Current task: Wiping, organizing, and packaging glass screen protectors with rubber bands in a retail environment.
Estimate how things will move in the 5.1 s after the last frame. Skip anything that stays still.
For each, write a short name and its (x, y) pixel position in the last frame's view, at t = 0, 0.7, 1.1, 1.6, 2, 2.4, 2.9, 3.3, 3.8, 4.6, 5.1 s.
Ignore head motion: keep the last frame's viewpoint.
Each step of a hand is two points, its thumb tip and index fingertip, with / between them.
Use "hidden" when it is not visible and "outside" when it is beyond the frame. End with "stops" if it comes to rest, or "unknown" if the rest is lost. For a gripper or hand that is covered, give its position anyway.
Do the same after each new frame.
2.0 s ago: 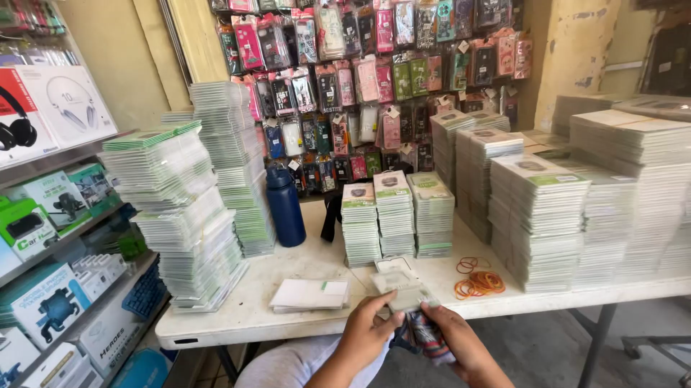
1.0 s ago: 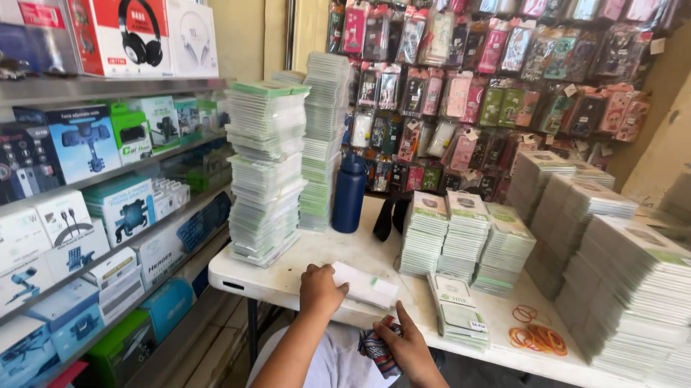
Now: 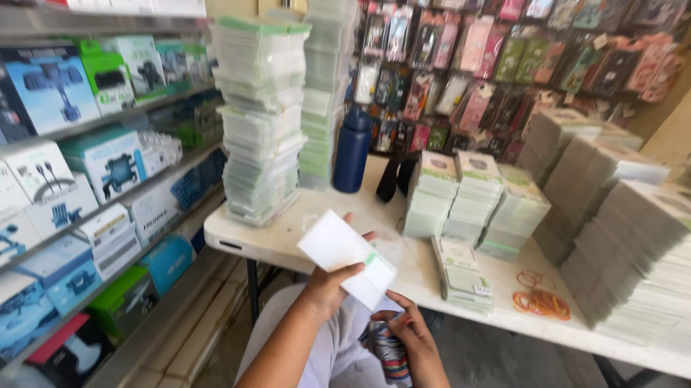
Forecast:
dark striped cloth: (389, 348) (353, 339) (353, 338) (341, 362) (358, 347) (366, 332) (347, 358) (356, 346) (364, 312) (388, 329) (358, 343)
packaged glass screen protector: (348, 259) (315, 325) (327, 329) (315, 309) (322, 322) (339, 327) (324, 314) (329, 324) (358, 348) (335, 319) (336, 314)
left hand: (360, 273)/(349, 217) (287, 309)/(329, 290) (303, 306)/(349, 301) (280, 292)/(332, 289) (286, 293)/(338, 293) (311, 297)/(350, 294) (291, 281)/(336, 286) (299, 297)/(346, 302) (346, 309)/(369, 308) (335, 318)/(336, 305) (306, 303)/(353, 300)
right hand: (392, 324)/(387, 294) (353, 355)/(343, 325) (340, 339)/(343, 326) (331, 367)/(324, 350) (350, 353)/(348, 336) (356, 331)/(356, 316) (332, 364)/(333, 348) (339, 349)/(347, 335) (349, 310)/(360, 301) (363, 336)/(376, 313) (345, 343)/(347, 327)

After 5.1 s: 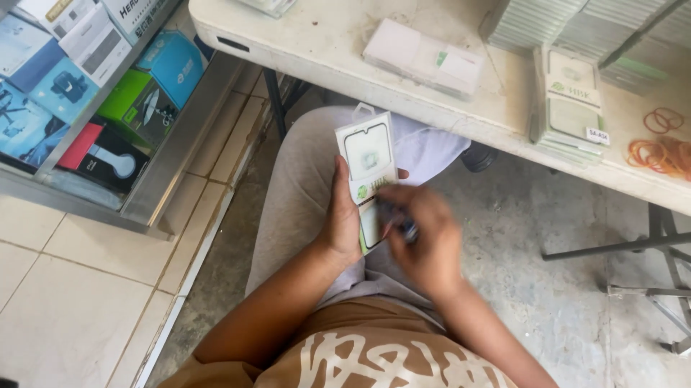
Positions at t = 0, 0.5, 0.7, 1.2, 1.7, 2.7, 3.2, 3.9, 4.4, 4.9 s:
dark striped cloth: (396, 219) (432, 193) (418, 205) (472, 192) (442, 199) (435, 226) (468, 214) (501, 202) (452, 199) (415, 161)
packaged glass screen protector: (370, 181) (395, 206) (400, 215) (383, 205) (402, 204) (380, 206) (440, 236) (560, 144) (553, 113) (553, 113)
packaged glass screen protector: (423, 57) (423, 57) (423, 57) (423, 57) (423, 57) (423, 57) (423, 57) (423, 57) (403, 98) (406, 93)
left hand: (330, 161)/(391, 162) (379, 178)/(402, 174) (395, 190)/(423, 190) (411, 219)/(393, 178) (409, 206)/(401, 220) (390, 196)/(395, 159) (398, 222)/(412, 190) (526, 203)/(537, 162) (455, 123)/(453, 86) (384, 95)/(360, 68)
right hand: (379, 216)/(384, 198) (414, 183)/(423, 179) (398, 202)/(401, 182) (463, 184)/(468, 170) (439, 192)/(437, 182) (430, 221)/(410, 204) (422, 287)/(420, 250) (533, 177)/(504, 181) (446, 191)/(449, 190) (406, 161)/(426, 119)

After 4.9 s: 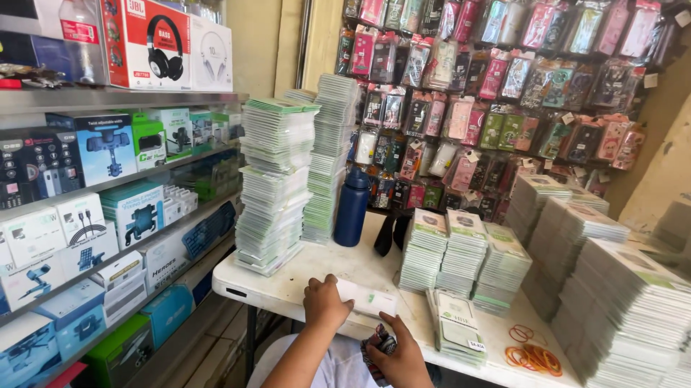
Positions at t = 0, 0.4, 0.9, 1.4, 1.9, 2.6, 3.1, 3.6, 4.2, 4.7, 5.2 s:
dark striped cloth: (379, 352) (386, 352) outside (366, 377) outside outside (360, 358) outside (370, 356) (341, 387) (362, 383)
packaged glass screen protector: (362, 299) (364, 288) (358, 333) (329, 349) (318, 345) (321, 345) (339, 360) (334, 350) (353, 367) (336, 349) (329, 348)
left hand: (350, 302)/(332, 284) (348, 301)/(336, 272) (345, 352)/(329, 312) (310, 347)/(349, 334) (293, 334)/(342, 339) (294, 335)/(335, 334) (323, 337)/(360, 345) (308, 335)/(354, 347) (343, 349)/(349, 348) (322, 337)/(347, 342) (313, 332)/(352, 332)
right hand: (372, 353)/(381, 318) (378, 354)/(382, 319) outside/(399, 375) (357, 364)/(359, 353) outside outside (349, 364)/(353, 345) outside/(329, 385) (362, 351)/(362, 337) outside/(332, 361) (348, 385)/(356, 369)

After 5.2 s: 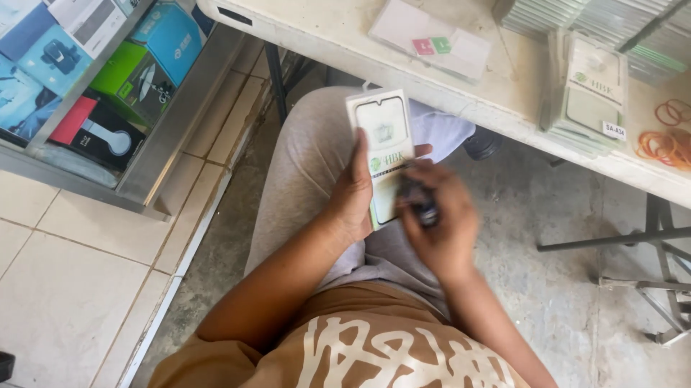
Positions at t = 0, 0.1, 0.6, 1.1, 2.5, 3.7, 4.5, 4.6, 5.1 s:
dark striped cloth: (418, 198) (384, 223) (431, 172) (451, 162) (433, 208) (496, 198) (444, 202) (469, 188) (426, 272)
packaged glass screen protector: (384, 158) (374, 148) (404, 167) (412, 194) (420, 174) (406, 203) (420, 209) (417, 209) (413, 192)
left hand: (353, 122)/(407, 125) (331, 120)/(387, 118) (383, 144)/(405, 135) (405, 167)/(433, 184) (410, 209)/(436, 149) (439, 228)/(407, 138) (432, 204)/(435, 185) (426, 202)/(421, 183) (411, 164)/(403, 159)
right hand: (397, 197)/(413, 181) (370, 218)/(367, 200) (418, 172)/(428, 147) (441, 155)/(445, 138) (409, 203)/(417, 179) (493, 185)/(496, 174) (427, 197)/(429, 182) (454, 177)/(463, 168) (417, 281)/(415, 263)

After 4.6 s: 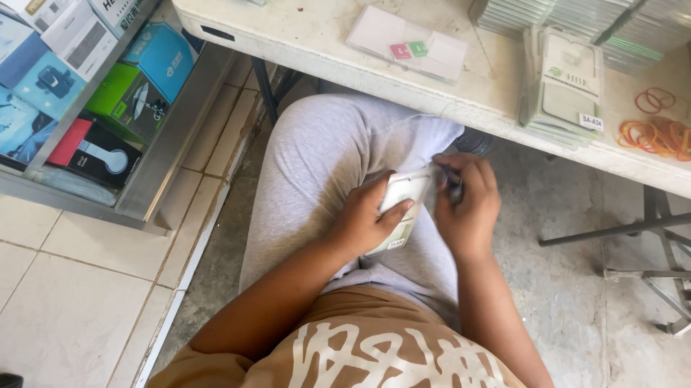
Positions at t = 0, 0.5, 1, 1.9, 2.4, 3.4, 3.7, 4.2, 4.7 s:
dark striped cloth: (451, 185) (419, 272) (428, 239) (442, 185) (399, 162) (401, 253) (403, 220) (369, 208) (353, 198)
packaged glass screen protector: (401, 210) (396, 194) (501, 180) (564, 90) stops
packaged screen protector with pink and green stickers: (406, 44) (406, 44) (406, 44) (396, 83) (388, 81) (343, 187) (342, 181) (315, 170) (325, 173)
left hand: (411, 202)/(405, 185) (393, 167)/(387, 162) (463, 219)/(475, 178) (386, 85)/(383, 63) (357, 82)/(339, 80) (334, 182)/(360, 135) (357, 184)/(378, 156) (309, 136)/(355, 135) (297, 142)/(354, 131)
right hand: (436, 176)/(443, 166) (411, 281)/(408, 263) (459, 224)/(447, 215) (450, 171)/(441, 151) (401, 145)/(426, 113) (398, 245)/(385, 234) (400, 205)/(398, 204) (358, 214)/(360, 201) (346, 203)/(345, 185)

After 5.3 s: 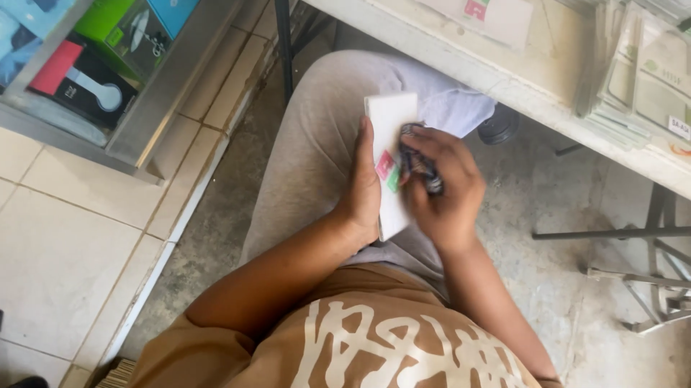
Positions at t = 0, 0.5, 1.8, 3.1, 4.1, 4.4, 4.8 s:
dark striped cloth: (419, 162) (389, 197) (449, 194) (438, 191) (440, 206) (439, 210) (461, 201)
packaged screen protector with pink and green stickers: (393, 164) (387, 150) (405, 143) (420, 165) (429, 171) (431, 174) (425, 181)
left hand: (370, 117)/(408, 127) (334, 107)/(411, 127) (412, 155)/(397, 99) (406, 166)/(443, 161) (422, 191)/(432, 177) (425, 196)/(432, 183) (427, 190)/(434, 183)
right hand: (406, 163)/(405, 141) (392, 206)/(372, 186) (400, 205)/(430, 170) (408, 202)/(420, 169) (421, 230)/(418, 189) (419, 207)/(418, 191) (436, 187)/(439, 180)

